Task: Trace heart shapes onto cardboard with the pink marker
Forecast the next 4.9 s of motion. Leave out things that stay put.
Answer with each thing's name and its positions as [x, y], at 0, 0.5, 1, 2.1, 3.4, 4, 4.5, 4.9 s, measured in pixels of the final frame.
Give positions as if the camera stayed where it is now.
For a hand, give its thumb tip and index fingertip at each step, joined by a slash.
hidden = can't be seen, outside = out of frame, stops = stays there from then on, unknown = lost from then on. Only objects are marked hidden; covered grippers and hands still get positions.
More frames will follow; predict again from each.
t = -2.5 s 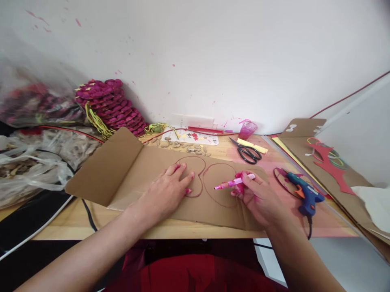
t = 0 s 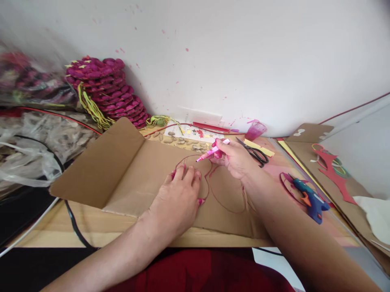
pink marker: [213, 151] [212, 150] [203, 148] [178, 152] [178, 151] [187, 144] [193, 141] [188, 144]
left hand: [199, 196]/[200, 174] [199, 195]/[199, 174] [201, 194]/[199, 173] [201, 192]/[198, 173] [201, 192]/[198, 172] [200, 191]/[198, 174] [194, 188]/[197, 177] [194, 187]/[198, 173]
right hand: [212, 138]/[218, 146] [211, 137]/[217, 145] [201, 136]/[205, 143] [172, 146]/[177, 151] [174, 146]/[179, 150] [181, 139]/[186, 143] [189, 135]/[194, 139] [182, 139]/[187, 143]

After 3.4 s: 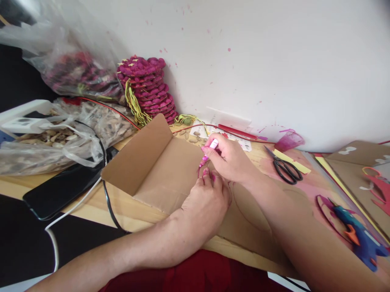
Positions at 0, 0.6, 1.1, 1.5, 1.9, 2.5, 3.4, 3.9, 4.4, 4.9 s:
pink marker: [208, 153] [216, 147] [223, 146] [217, 147] [221, 147] [241, 150] [229, 147] [243, 151] [251, 157] [251, 157]
left hand: [224, 199]/[222, 178] [222, 198]/[222, 179] [217, 194]/[221, 182] [216, 192]/[221, 178] [216, 189]/[221, 176] [214, 192]/[222, 176] [218, 189]/[221, 176] stops
right hand: [205, 148]/[209, 153] [212, 142]/[215, 147] [220, 138]/[223, 143] [213, 142]/[217, 146] [217, 141]/[220, 146] [240, 143]/[242, 148] [226, 140]/[228, 145] [241, 145]/[244, 150] [250, 150]/[251, 155] [250, 152]/[252, 157]

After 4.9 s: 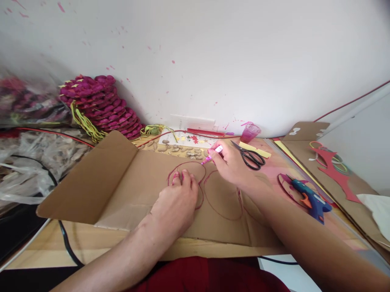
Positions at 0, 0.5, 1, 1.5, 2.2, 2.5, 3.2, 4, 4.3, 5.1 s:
pink marker: [211, 155] [212, 156] [219, 170] [214, 158] [213, 179] [219, 170] [217, 173] [214, 181] [217, 188] [217, 183]
left hand: [190, 194]/[192, 176] [190, 196]/[193, 176] [190, 195]/[193, 177] [191, 194]/[193, 176] [193, 193]/[191, 179] [191, 194]/[192, 176] [192, 193]/[191, 179] [193, 193]/[191, 180] [193, 193]/[191, 181] [193, 192]/[191, 184]
right hand: [210, 150]/[212, 154] [210, 151]/[213, 156] [218, 165]/[219, 170] [213, 154]/[214, 158] [212, 176]/[212, 179] [218, 167]/[220, 171] [216, 168]/[217, 173] [212, 177]/[212, 181] [216, 186]/[216, 190] [213, 177]/[214, 182]

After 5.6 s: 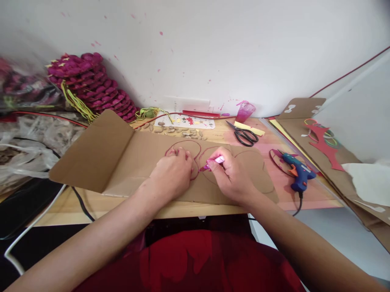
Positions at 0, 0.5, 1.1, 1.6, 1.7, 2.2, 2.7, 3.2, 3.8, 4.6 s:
pink marker: [212, 164] [213, 166] [213, 177] [213, 174] [214, 170] [199, 179] [212, 177] [204, 180] [213, 169] [184, 178]
left hand: [189, 167]/[187, 159] [189, 167]/[187, 158] [182, 167]/[189, 159] [186, 167]/[190, 161] [186, 167]/[188, 163] [185, 167]/[187, 164] [185, 167]/[187, 164] [185, 166]/[188, 163] [184, 167]/[182, 163] [185, 166]/[193, 150]
right hand: [210, 160]/[210, 164] [210, 161]/[211, 165] [211, 174]/[210, 178] [212, 168]/[211, 172] [213, 168]/[213, 171] [197, 178]/[197, 181] [209, 178]/[209, 179] [202, 180]/[202, 182] [210, 168]/[211, 170] [183, 178]/[180, 179]

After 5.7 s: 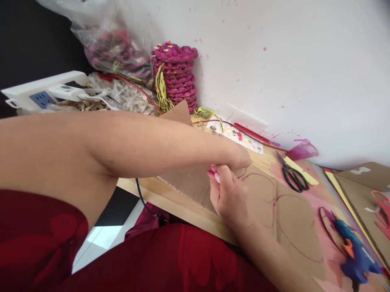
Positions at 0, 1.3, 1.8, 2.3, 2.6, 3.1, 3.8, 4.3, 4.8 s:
pink marker: [215, 173] [215, 194] [215, 182] [240, 215] [222, 193] [249, 218] [254, 217] [267, 189] [249, 171]
heart-shaped cardboard template: [229, 170] [228, 177] [227, 175] [225, 173] [225, 172] [225, 174] [224, 173] [228, 175] [219, 164]
right hand: [212, 174]/[210, 175] [215, 197]/[210, 195] [212, 188]/[209, 187] [241, 223]/[235, 220] [224, 200]/[219, 199] [250, 224]/[247, 222] [256, 221]/[254, 220] [281, 186]/[271, 189] [263, 167]/[254, 169]

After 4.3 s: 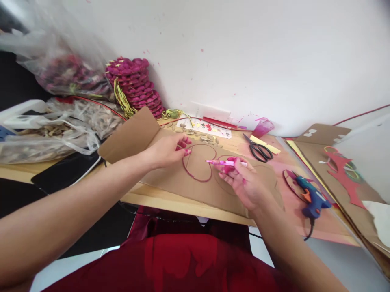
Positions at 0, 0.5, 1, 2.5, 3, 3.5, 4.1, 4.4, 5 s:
pink marker: [227, 164] [209, 153] [201, 151] [216, 139] [223, 154] [226, 156] [220, 155] [218, 151] [208, 142]
heart-shaped cardboard template: [199, 162] [187, 154] [170, 149] [172, 154] stops
large brown cardboard sheet with flap: [188, 166] [188, 166] [188, 166] [188, 166] hidden hidden [204, 176] stops
left hand: [192, 150]/[192, 145] [180, 148]/[179, 139] [156, 142]/[162, 137] [156, 166]/[158, 152] unknown
right hand: [234, 157]/[231, 163] [216, 146]/[214, 151] [208, 144]/[207, 150] [222, 132]/[224, 139] [231, 146]/[227, 152] [235, 150]/[231, 156] [226, 148]/[226, 154] [224, 144]/[224, 150] [212, 135]/[213, 140]

